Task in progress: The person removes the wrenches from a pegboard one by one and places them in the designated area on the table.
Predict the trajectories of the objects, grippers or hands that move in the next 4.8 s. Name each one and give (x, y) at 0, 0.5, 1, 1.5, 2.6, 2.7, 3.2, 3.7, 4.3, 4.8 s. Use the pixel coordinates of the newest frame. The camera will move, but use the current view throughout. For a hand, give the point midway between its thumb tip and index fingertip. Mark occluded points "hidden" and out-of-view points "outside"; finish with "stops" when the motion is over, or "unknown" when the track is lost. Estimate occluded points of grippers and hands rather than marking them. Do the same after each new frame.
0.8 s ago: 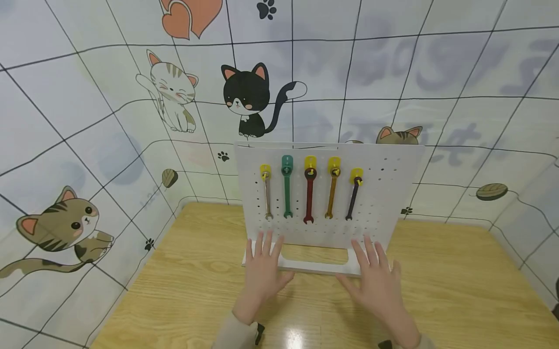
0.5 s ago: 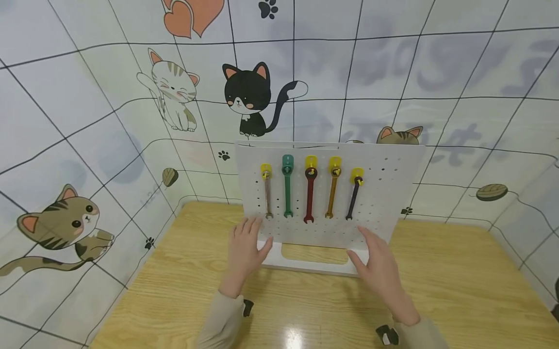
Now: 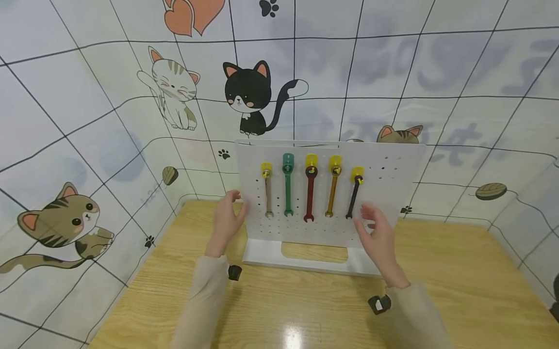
purple wrench: (353, 198) (353, 198) (353, 198) (351, 198) (355, 205) (356, 205) (357, 212) (363, 211) (366, 207) (373, 211)
right hand: (363, 214) (361, 202) (358, 199) (357, 199) (359, 208) (359, 208) (360, 213) (364, 209) (367, 205) (372, 209)

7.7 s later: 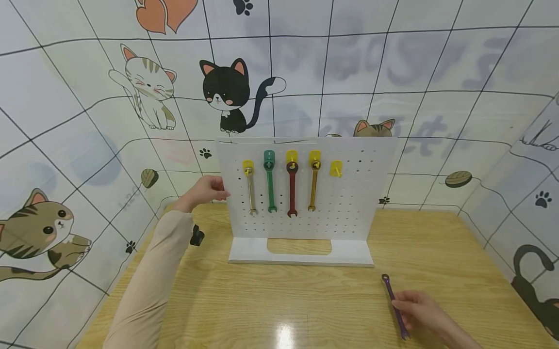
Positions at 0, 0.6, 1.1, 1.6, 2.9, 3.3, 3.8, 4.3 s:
right hand: (396, 306) (399, 311) (399, 314) (402, 315) (374, 262) (362, 243) (347, 220) (332, 200)

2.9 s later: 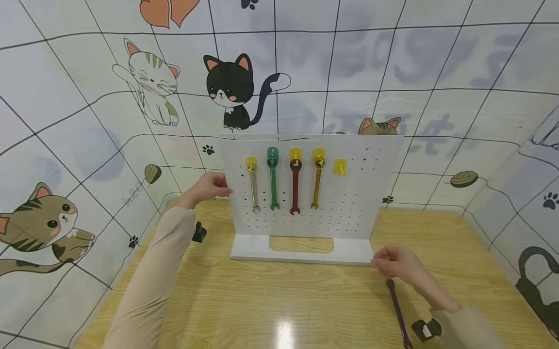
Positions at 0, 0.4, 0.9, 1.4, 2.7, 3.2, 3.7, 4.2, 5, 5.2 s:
gold wrench: (317, 184) (317, 184) (317, 184) (317, 184) (314, 185) (315, 189) (315, 194) (316, 198) stops
right hand: (377, 261) (365, 242) (351, 219) (335, 199) (319, 187) (318, 191) (317, 196) (319, 200) (321, 193) (323, 194)

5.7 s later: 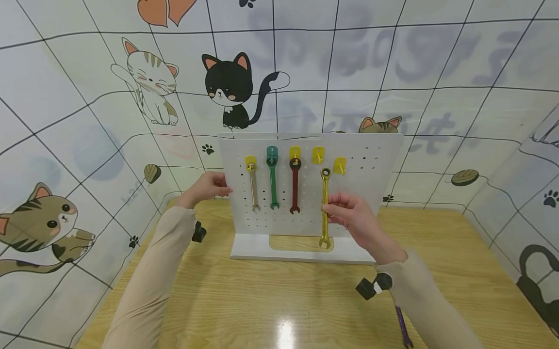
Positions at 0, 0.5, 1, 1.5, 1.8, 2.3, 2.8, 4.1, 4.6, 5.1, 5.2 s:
gold wrench: (325, 208) (331, 221) (338, 236) (350, 243) (360, 249) (373, 260) (387, 269) (409, 306) (412, 310) stops
right hand: (328, 207) (333, 220) (341, 234) (351, 246) (360, 252) (372, 261) (389, 269) (415, 300) (415, 304) stops

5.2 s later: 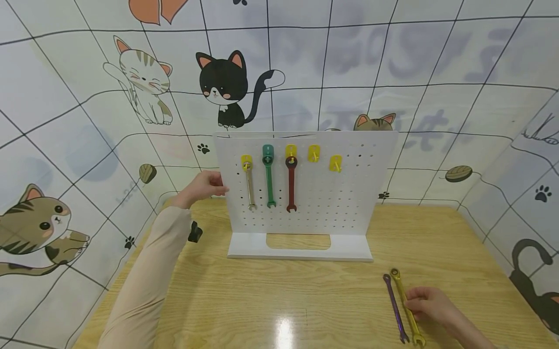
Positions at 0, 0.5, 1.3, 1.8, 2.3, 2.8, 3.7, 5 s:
right hand: (409, 302) (411, 304) (411, 303) (401, 287) (381, 269) (360, 256) (332, 225) (298, 187)

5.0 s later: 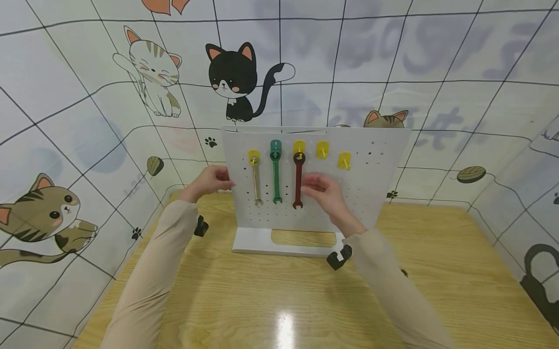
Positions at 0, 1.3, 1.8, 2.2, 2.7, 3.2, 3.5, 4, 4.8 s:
red wrench: (298, 180) (300, 186) (300, 191) (301, 195) (300, 196) (301, 193) (302, 198) (306, 214) (314, 240)
right hand: (306, 184) (301, 189) (302, 192) (302, 196) (301, 195) (301, 192) (302, 198) (307, 215) (316, 239)

